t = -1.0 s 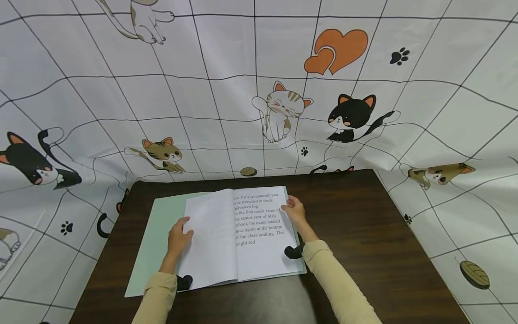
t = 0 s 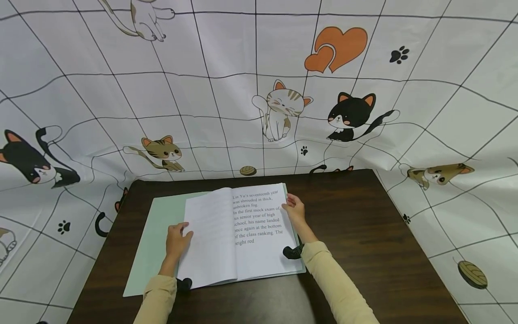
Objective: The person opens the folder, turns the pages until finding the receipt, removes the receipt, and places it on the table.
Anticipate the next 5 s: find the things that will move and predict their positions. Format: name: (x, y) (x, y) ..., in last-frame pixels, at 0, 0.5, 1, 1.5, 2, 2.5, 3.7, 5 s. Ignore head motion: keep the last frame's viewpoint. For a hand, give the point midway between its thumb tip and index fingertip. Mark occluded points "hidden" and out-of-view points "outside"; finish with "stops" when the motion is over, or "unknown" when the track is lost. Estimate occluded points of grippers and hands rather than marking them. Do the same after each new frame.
right hand: (282, 199) (282, 199) (281, 200) (280, 199) (279, 201) (276, 202) (273, 208) (271, 222)

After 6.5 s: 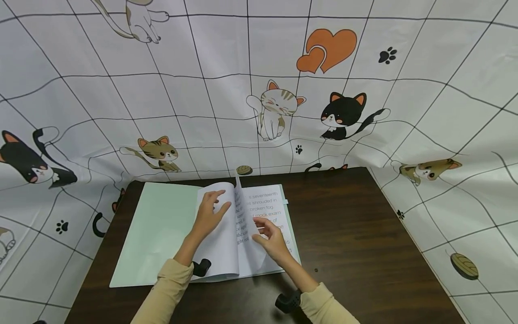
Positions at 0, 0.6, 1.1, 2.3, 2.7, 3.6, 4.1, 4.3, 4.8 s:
white page with dark serif text: (245, 227) (241, 224) (234, 224) (223, 228) (218, 229) (211, 232) stops
left hand: (226, 197) (236, 195) (236, 196) (209, 205) (201, 208) (189, 220) (191, 224) (191, 225) (190, 230)
right hand: (250, 227) (243, 229) (237, 232) (242, 230) (247, 228) (269, 213) (273, 209) stops

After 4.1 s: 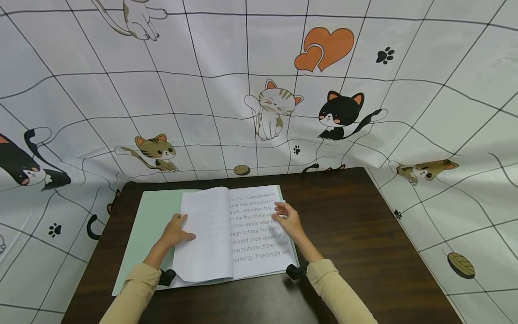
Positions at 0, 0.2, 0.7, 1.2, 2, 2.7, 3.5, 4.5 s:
left hand: (188, 224) (188, 226) (187, 231) (188, 232) stops

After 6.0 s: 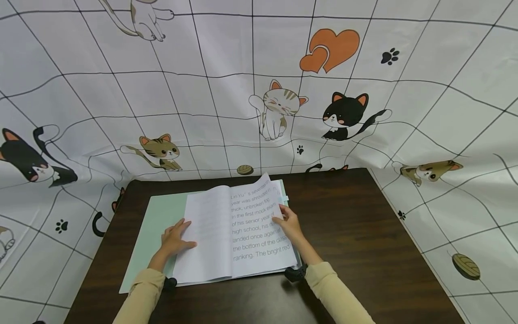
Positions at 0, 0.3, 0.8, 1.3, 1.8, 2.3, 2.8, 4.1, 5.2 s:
white page with light sans-serif text: (258, 226) (258, 226) (257, 225) (256, 226) (257, 225) (255, 223) (243, 222) (235, 224) (228, 221)
left hand: (191, 232) (191, 233) (191, 232) (192, 231) (193, 231) (196, 230) (197, 230) (237, 191) (217, 205)
right hand: (271, 211) (272, 215) (273, 220) (274, 223) (273, 225) (267, 226) (251, 223) (234, 229) (232, 235)

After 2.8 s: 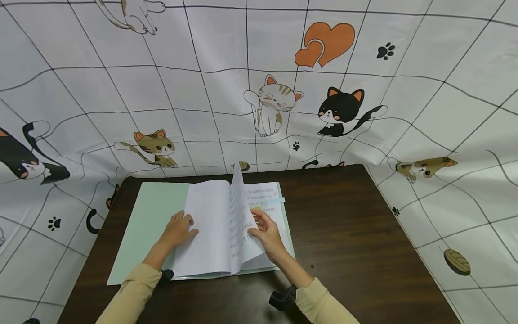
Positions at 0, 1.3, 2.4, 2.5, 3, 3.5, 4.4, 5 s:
white page with light sans-serif text: (239, 220) (230, 222) (223, 218) (222, 218) (209, 226) (205, 228) stops
left hand: (192, 228) (232, 189) (212, 202) (209, 203) (194, 210) (188, 216) (186, 224) (186, 225)
right hand: (246, 220) (229, 226) (227, 232) (229, 233) (240, 232) (253, 231) (261, 232) (263, 236)

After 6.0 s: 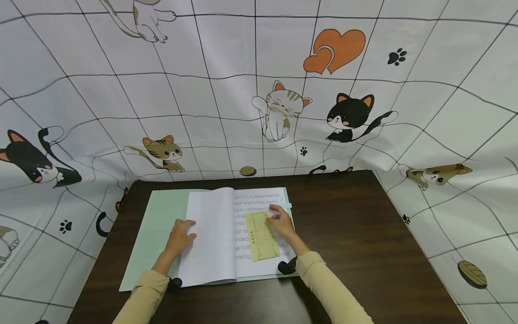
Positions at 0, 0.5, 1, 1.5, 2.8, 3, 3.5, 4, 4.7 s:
yellow paper receipt: (262, 236) (262, 235) (262, 236) (262, 236) (261, 229) (260, 227) (267, 222) (279, 215) (295, 215)
right hand: (265, 211) (264, 210) (262, 210) (262, 211) (267, 209) (271, 210) (281, 211) (294, 211) (310, 214)

